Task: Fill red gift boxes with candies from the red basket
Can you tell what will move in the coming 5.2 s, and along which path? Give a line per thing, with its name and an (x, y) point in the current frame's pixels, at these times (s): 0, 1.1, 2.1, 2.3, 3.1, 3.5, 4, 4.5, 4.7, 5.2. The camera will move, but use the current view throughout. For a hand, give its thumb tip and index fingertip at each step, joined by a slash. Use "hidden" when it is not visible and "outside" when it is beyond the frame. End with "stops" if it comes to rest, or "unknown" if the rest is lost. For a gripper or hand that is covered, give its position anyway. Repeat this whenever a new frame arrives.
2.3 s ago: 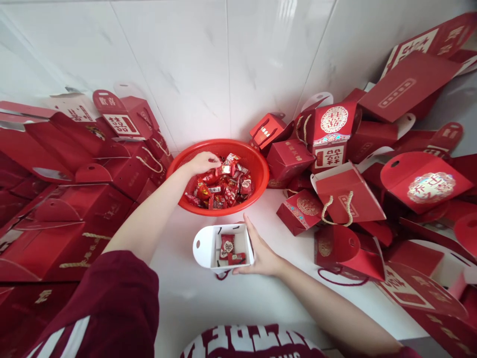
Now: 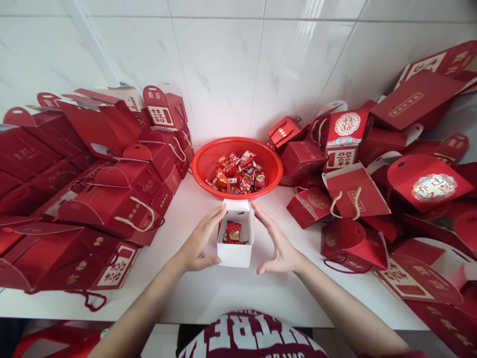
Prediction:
red gift box with round emblem and dark red cord: (236, 236) (238, 240) (239, 239) (235, 235) (157, 120) (153, 114) (152, 120) (155, 118) (157, 119) (161, 119)
left hand: (220, 257)/(222, 212) (226, 231)/(224, 212) (245, 255)/(238, 226) (248, 254)/(245, 225) (157, 117)/(137, 93) (164, 106)/(144, 91) (165, 112)/(139, 110) (158, 101)/(132, 101) (165, 105)/(142, 108) (186, 82)/(154, 67)
right hand: (260, 275)/(258, 209) (262, 227)/(248, 231) (248, 235)/(248, 228) (246, 239)/(243, 231) (259, 226)/(256, 216) (258, 226)/(255, 216) (256, 232)/(250, 222) (255, 232)/(249, 222) (256, 231)/(249, 222) (283, 220)/(275, 212)

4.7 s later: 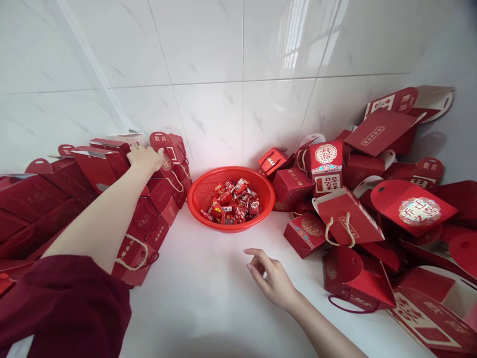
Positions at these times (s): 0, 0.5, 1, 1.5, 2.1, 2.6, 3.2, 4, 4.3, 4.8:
red gift box with gold rope handles: (347, 218) (347, 218) (347, 218) (336, 208) (265, 239) (211, 262) (231, 267) (237, 265) stops
left hand: (167, 148)/(149, 151) (184, 132)/(159, 122) (262, 227)/(266, 215) (255, 285)/(263, 261) (225, 256)/(232, 262) (191, 246)/(192, 244) (230, 264)/(221, 240) (224, 260)/(207, 271) (223, 258)/(213, 268) (228, 262)/(224, 270)
right hand: (252, 266)/(245, 255) (276, 254)/(268, 245) (370, 237)/(383, 223) (326, 216)/(353, 192) (271, 276)/(298, 222) (257, 266)/(247, 250) (230, 271)/(234, 276) (251, 264)/(272, 271) (251, 260)/(262, 273) (246, 266)/(248, 261)

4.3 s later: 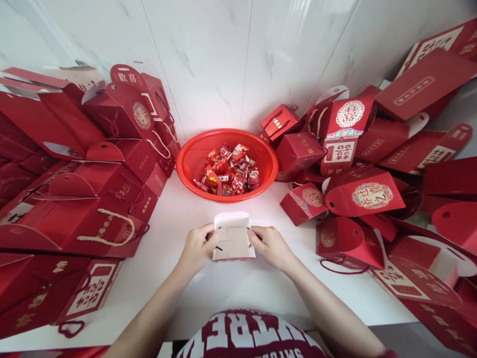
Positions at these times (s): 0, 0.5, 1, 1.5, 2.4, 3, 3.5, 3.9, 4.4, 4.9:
red gift box with gold rope handles: (233, 239) (234, 237) (235, 236) (239, 243) (244, 247) (243, 241) (237, 235) (234, 231) (230, 225) (230, 225)
left hand: (218, 232)/(208, 242) (224, 236)/(219, 243) (230, 259)/(217, 258) (241, 271)/(235, 224) (245, 272)/(232, 216) (243, 265)/(221, 207) (235, 262)/(225, 208) (234, 257)/(221, 205) (231, 249)/(219, 200) (231, 251)/(219, 201)
right hand: (248, 232)/(259, 244) (245, 240)/(246, 234) (246, 259)/(239, 259) (256, 261)/(249, 264) (244, 222)/(236, 219) (240, 218)/(239, 223) (246, 181)/(246, 188) (241, 179)/(229, 175) (244, 192)/(231, 176) (241, 187)/(229, 186)

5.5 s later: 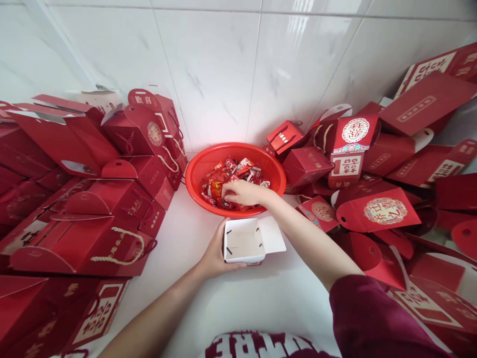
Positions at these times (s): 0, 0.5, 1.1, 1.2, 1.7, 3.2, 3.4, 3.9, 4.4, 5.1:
red gift box with gold rope handles: (244, 242) (245, 241) (250, 248) (251, 248) (251, 249) (249, 248) (249, 248) (249, 248) (251, 254) (251, 251)
red and black wrapped candy: hidden (238, 188) (250, 257) stops
small red candy with yellow print: hidden hidden hidden hidden hidden hidden hidden hidden (224, 187) (240, 246)
left hand: (245, 269)/(231, 215) (245, 269)/(233, 218) (249, 276)/(236, 219) (249, 278)/(236, 221) (247, 280)/(236, 221) (246, 279)/(236, 222) (246, 279)/(236, 222) (246, 279)/(237, 221) stops
right hand: (228, 199)/(224, 200) (237, 196)/(233, 181) (259, 227)/(248, 222) (261, 209)/(251, 208) (246, 186)/(240, 189) (233, 213)/(226, 206) (231, 209)/(224, 205) (227, 201)/(220, 203) (228, 194)/(223, 196) (238, 199)/(229, 206)

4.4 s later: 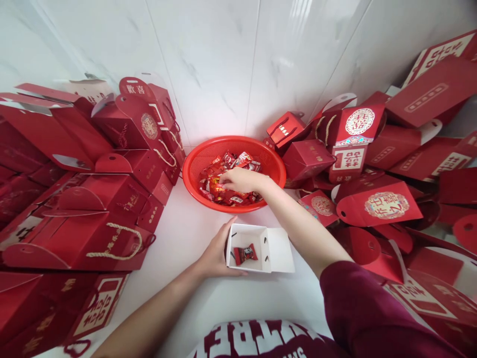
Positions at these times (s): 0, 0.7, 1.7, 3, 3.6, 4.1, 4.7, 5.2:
red gift box with gold rope handles: (249, 249) (249, 246) (248, 246) (251, 245) (252, 250) (250, 246) (242, 269) (207, 274)
small red candy with yellow print: (222, 182) (238, 242) (238, 242) (238, 242) hidden hidden hidden hidden
left hand: (246, 278)/(236, 218) (245, 276)/(236, 218) (245, 277)/(236, 218) (244, 279)/(222, 215) (239, 278)/(236, 244) (234, 254)/(236, 237) (248, 280)/(243, 243) (201, 284)/(202, 238)
right hand: (226, 189)/(221, 191) (235, 194)/(227, 202) unknown

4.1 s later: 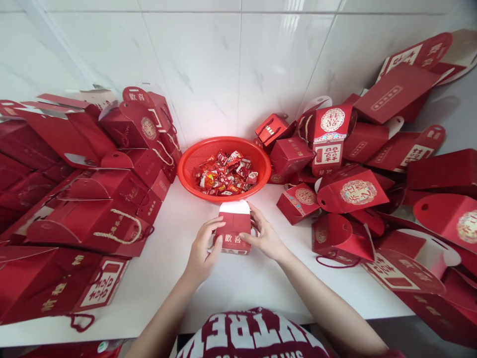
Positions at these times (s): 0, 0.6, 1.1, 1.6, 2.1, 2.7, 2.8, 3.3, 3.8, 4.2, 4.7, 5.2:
red gift box with gold rope handles: (235, 230) (227, 249) (194, 248) (106, 137) (115, 142) (109, 142) stops
long red gift box with gold lettering: (447, 320) (447, 320) (447, 320) (447, 320) (447, 320) (447, 320) (447, 320) (447, 320) (447, 320) (413, 285) (380, 250) (390, 261)
left hand: (220, 237)/(223, 223) (232, 258)/(228, 227) (189, 258)/(190, 220) (106, 118)/(74, 109) (125, 132)/(92, 122) (138, 134)/(108, 112) (148, 149)/(124, 119) (236, 239)/(242, 222) (236, 233)/(243, 217) unknown
right hand: (240, 234)/(245, 204) (235, 256)/(225, 237) (241, 253)/(231, 240) (241, 253)/(229, 242) (238, 254)/(227, 244) (249, 248)/(239, 238) (257, 246)/(247, 235) (354, 230)/(359, 212) outside unknown

